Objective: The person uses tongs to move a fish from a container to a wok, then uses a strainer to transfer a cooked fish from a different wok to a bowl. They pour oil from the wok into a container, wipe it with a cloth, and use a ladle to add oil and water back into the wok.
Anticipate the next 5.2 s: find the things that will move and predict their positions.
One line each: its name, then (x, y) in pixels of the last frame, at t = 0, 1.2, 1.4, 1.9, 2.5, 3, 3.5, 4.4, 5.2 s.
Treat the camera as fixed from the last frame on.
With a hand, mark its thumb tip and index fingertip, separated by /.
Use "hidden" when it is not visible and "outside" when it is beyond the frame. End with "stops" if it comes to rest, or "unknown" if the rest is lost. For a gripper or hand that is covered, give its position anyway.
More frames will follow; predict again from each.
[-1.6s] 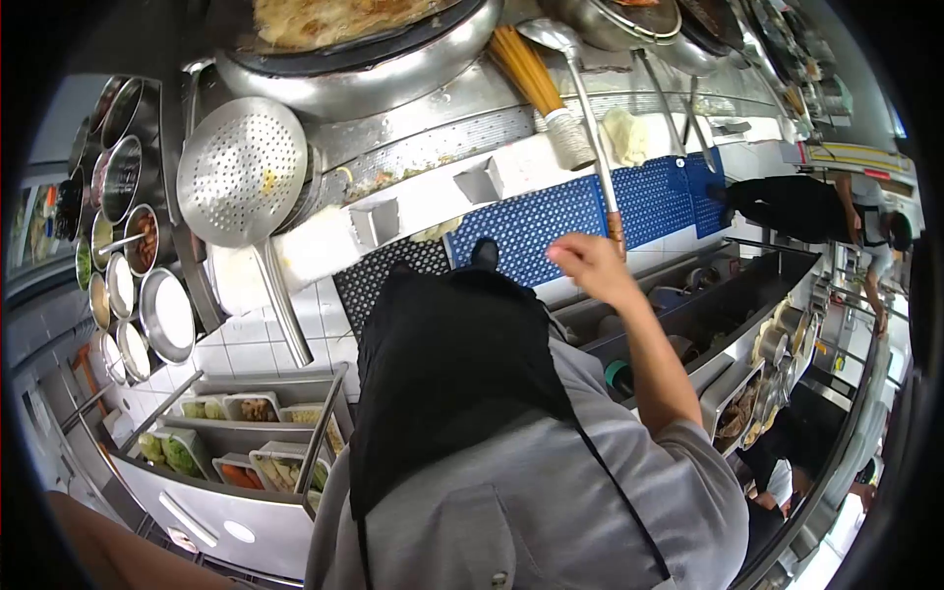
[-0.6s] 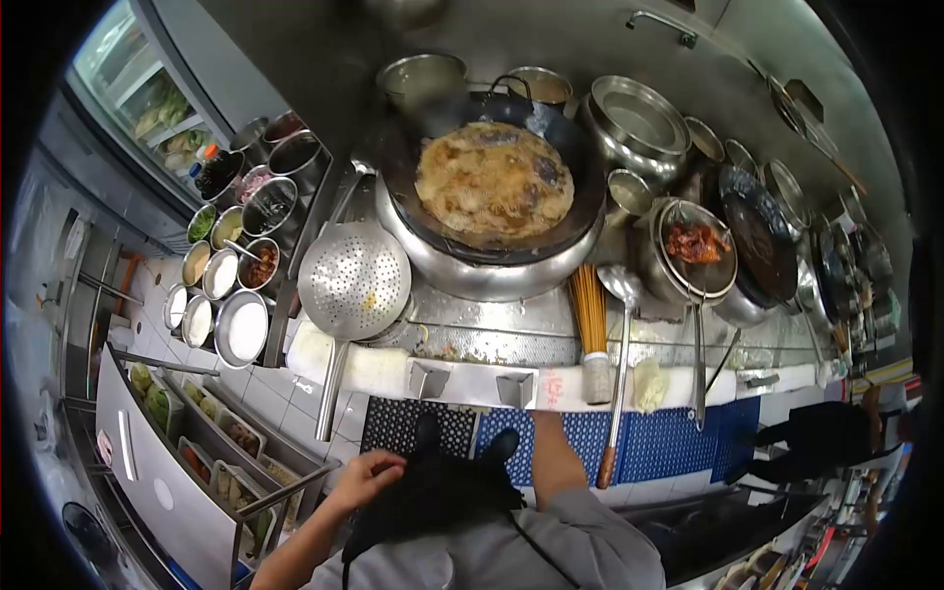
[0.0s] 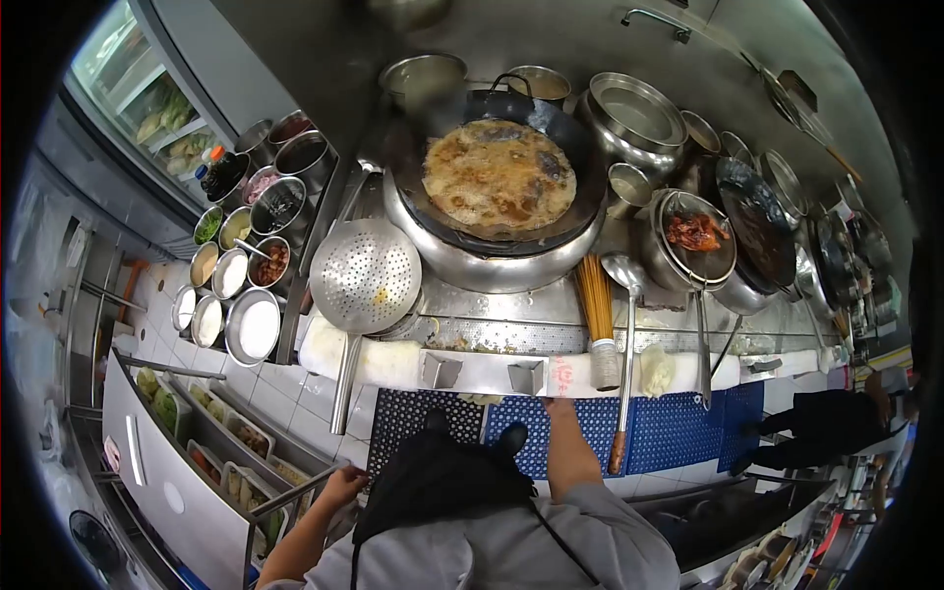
long-handled wire mesh strainer: (698, 237) (698, 237) (698, 237) (698, 237) (698, 237) (698, 237) (698, 237) (711, 248) (767, 272)
reddish-brown cooked meat: (695, 232) (695, 232) (695, 232) (695, 232) (695, 232) (695, 232) (695, 232) (703, 235) (749, 252)
left hand: (365, 480)/(365, 478) (482, 404)/(491, 399) (465, 407)/(475, 396) (445, 418)/(465, 403) (475, 351)/(498, 321) (519, 245)/(508, 245) (517, 249)/(507, 250) (507, 240)/(501, 227) (626, 262)/(630, 234)
right hand: (568, 370)/(556, 363) (567, 478)/(563, 482) (570, 466)/(566, 469) (565, 448)/(562, 447) (568, 463)/(563, 464) (587, 473)/(580, 478) (717, 375)/(701, 372) (705, 368)/(702, 365) (741, 430)/(739, 422)

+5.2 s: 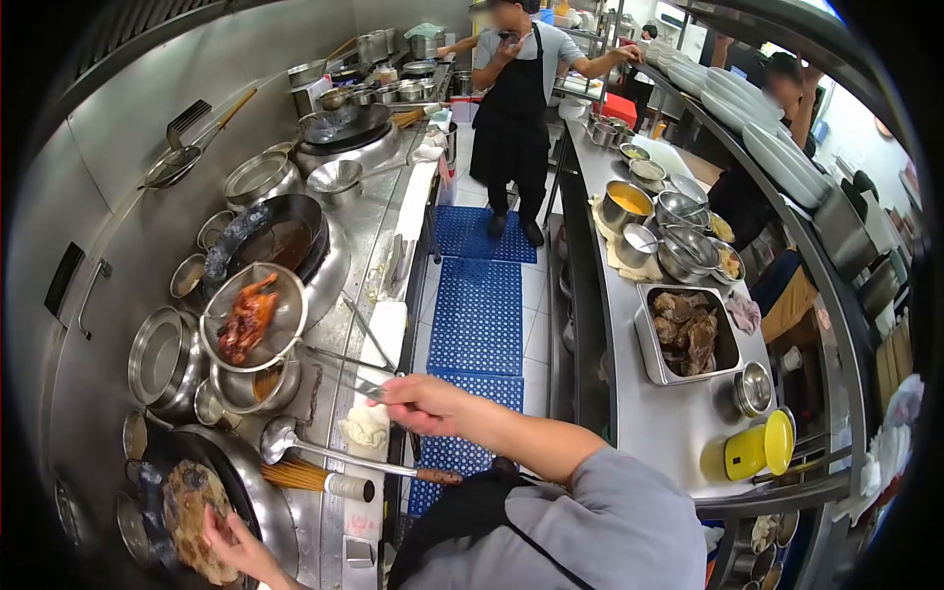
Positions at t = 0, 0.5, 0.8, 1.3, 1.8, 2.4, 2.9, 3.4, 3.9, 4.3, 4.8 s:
long-handled wire mesh strainer: (254, 317) (574, 192) (690, 185) (716, 193) (703, 193) (278, 276) (231, 359) (240, 359) stops
reddish-brown cooked meat: (248, 319) (574, 188) (686, 184) (700, 195) hidden hidden hidden hidden hidden (686, 237) (686, 237)
left hand: (228, 517)/(208, 508) (303, 421)/(284, 399) (329, 402)/(313, 375) (353, 389)/(339, 360) (374, 389)/(361, 359) (331, 510)/(322, 496) (368, 585)/(356, 570) outside outside (358, 456)/(334, 444) (363, 425)/(348, 420)
right hand: (387, 397)/(377, 404) (630, 301)/(622, 299) (695, 257)/(692, 256) (708, 246)/(704, 248) (709, 256)/(703, 255) (429, 331)/(414, 339) (330, 374)/(328, 387) (426, 441)/(431, 449) (451, 460)/(453, 464) (498, 479)/(499, 476) (678, 382)/(671, 386)

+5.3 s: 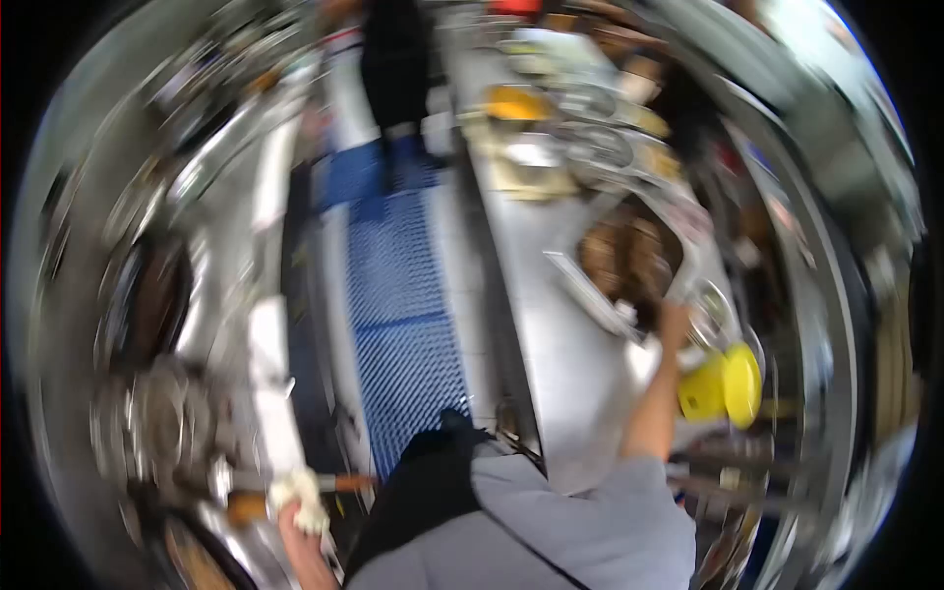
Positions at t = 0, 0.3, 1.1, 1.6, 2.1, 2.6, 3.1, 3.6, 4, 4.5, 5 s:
steel ladle with wooden grip: (265, 482) (265, 482) (198, 482) (158, 333) (125, 251) (109, 247) (100, 262) (96, 253) (87, 255) (82, 278) (78, 286)
pale yellow cloth: (299, 499) (344, 519) (298, 520) (221, 458) (195, 490) (177, 284) (186, 284) (177, 284) (170, 298) (176, 316) (175, 325)
left hand: (290, 503)/(298, 493) (330, 514)/(337, 503) (277, 533)/(283, 505) (198, 472)/(201, 441) (170, 478)/(177, 467) (159, 287)/(171, 279) (172, 285)/(176, 289) (164, 287)/(163, 287) (156, 299)/(153, 297) (159, 322)/(158, 317) (159, 329)/(157, 325)
right hand: (670, 304)/(672, 307) (547, 284)/(541, 278) (303, 492)/(300, 484) (229, 346)/(226, 341) (157, 252)/(146, 246) (114, 229)/(113, 228) (105, 228)/(107, 225) (98, 223)/(98, 223) (90, 227)/(89, 226) (83, 249)/(83, 246) (77, 261)/(78, 258)

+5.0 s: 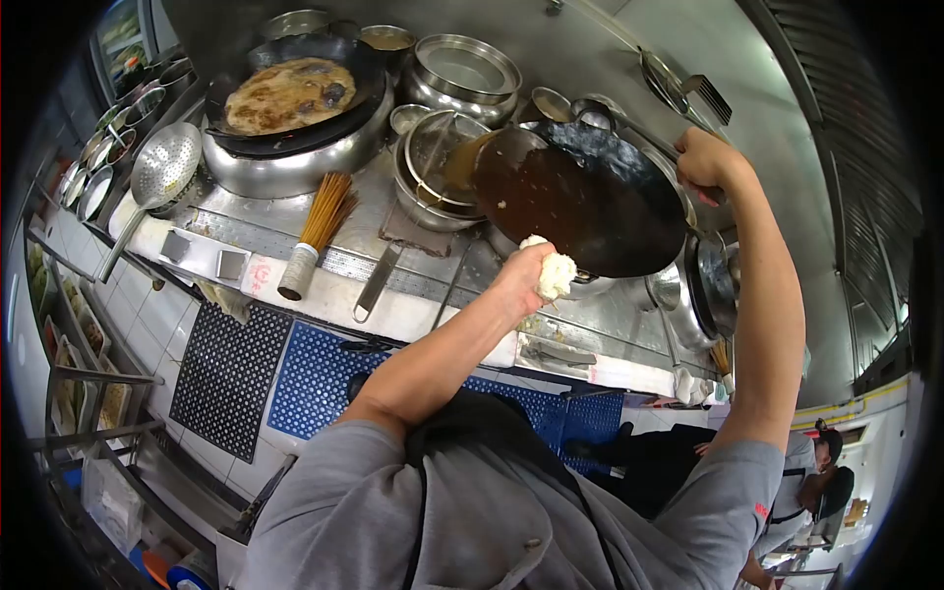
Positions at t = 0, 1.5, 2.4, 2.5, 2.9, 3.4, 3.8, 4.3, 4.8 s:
steel ladle with wooden grip: (646, 136) (622, 96) (578, 50) (598, 64) (603, 142) (636, 271) (694, 313) (655, 349) (613, 348)
pale yellow cloth: (550, 270) (535, 250) (515, 255) (510, 253) (491, 256) (499, 266) (571, 296) (588, 260) (577, 259)
black two-handled wok: (580, 199) (585, 172) (566, 146) (557, 154) (524, 167) (515, 167) (603, 240) (592, 205) (583, 203)
left hand: (557, 250)/(562, 248) (536, 224)/(544, 234) (524, 233)/(551, 240) (518, 233)/(532, 239) (497, 237)/(499, 241) (511, 249)/(510, 247) (583, 284)/(583, 284) (594, 245)/(596, 249) (587, 237)/(586, 250)
right hand: (689, 176)/(691, 179) (670, 129)/(669, 125) (615, 103)/(613, 102) (636, 121)/(633, 114) (629, 230)/(643, 207) (627, 353)/(640, 337) (659, 397)/(676, 382) (623, 406)/(634, 394) (586, 398)/(591, 393)

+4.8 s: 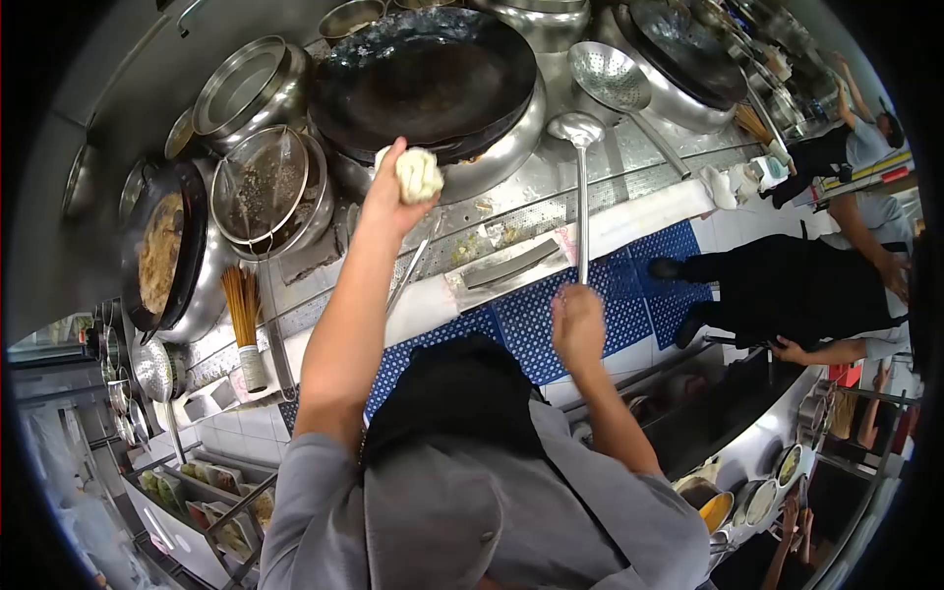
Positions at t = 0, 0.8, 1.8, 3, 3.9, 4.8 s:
long-handled wire mesh strainer: (260, 184) (260, 184) (260, 184) hidden (103, 255) (113, 373)
pale yellow cloth: (415, 174) (195, 418) (331, 387) hidden (273, 443) (219, 456)
left hand: (402, 143)/(419, 153) (184, 419)/(189, 394) (336, 392)/(323, 369) (317, 392)/(309, 376) (275, 441)/(274, 439) (211, 458)/(220, 441)
right hand: (557, 308)/(560, 297) (499, 293)/(499, 294) (516, 325)/(511, 323) (309, 35)/(315, 22) (150, 367)/(149, 362) (172, 430)/(172, 430)

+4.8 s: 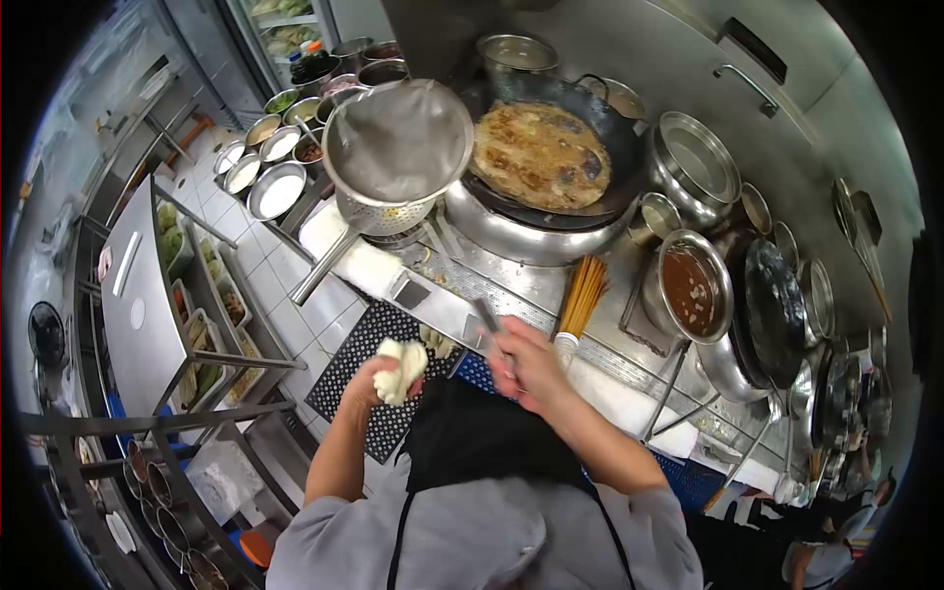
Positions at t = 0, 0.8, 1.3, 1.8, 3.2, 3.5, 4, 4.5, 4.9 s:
long-handled wire mesh strainer: (398, 142) (417, 183) stops
steel ladle with wooden grip: (752, 447) (752, 447) (750, 451) (754, 459) (739, 491) (723, 491) (722, 489) (722, 503) (716, 508)
pale yellow cloth: (398, 370) (334, 305) (599, 290) (762, 377) (665, 13) outside outside outside outside
black two-handled wok: (773, 313) (773, 313) (773, 313) (768, 317) (672, 7) outside outside outside outside
left hand: (390, 365)/(414, 358) (337, 285)/(343, 285) (608, 287)/(605, 282) (774, 362)/(765, 371) outside/(673, 3) outside outside outside outside
right hand: (498, 341)/(485, 335) (727, 417)/(727, 415) (718, 487)/(727, 490) (712, 504)/(708, 506) (679, 504)/(678, 504) (656, 495)/(651, 497) (635, 503)/(638, 503) (625, 509)/(631, 508) (624, 508)/(629, 509)

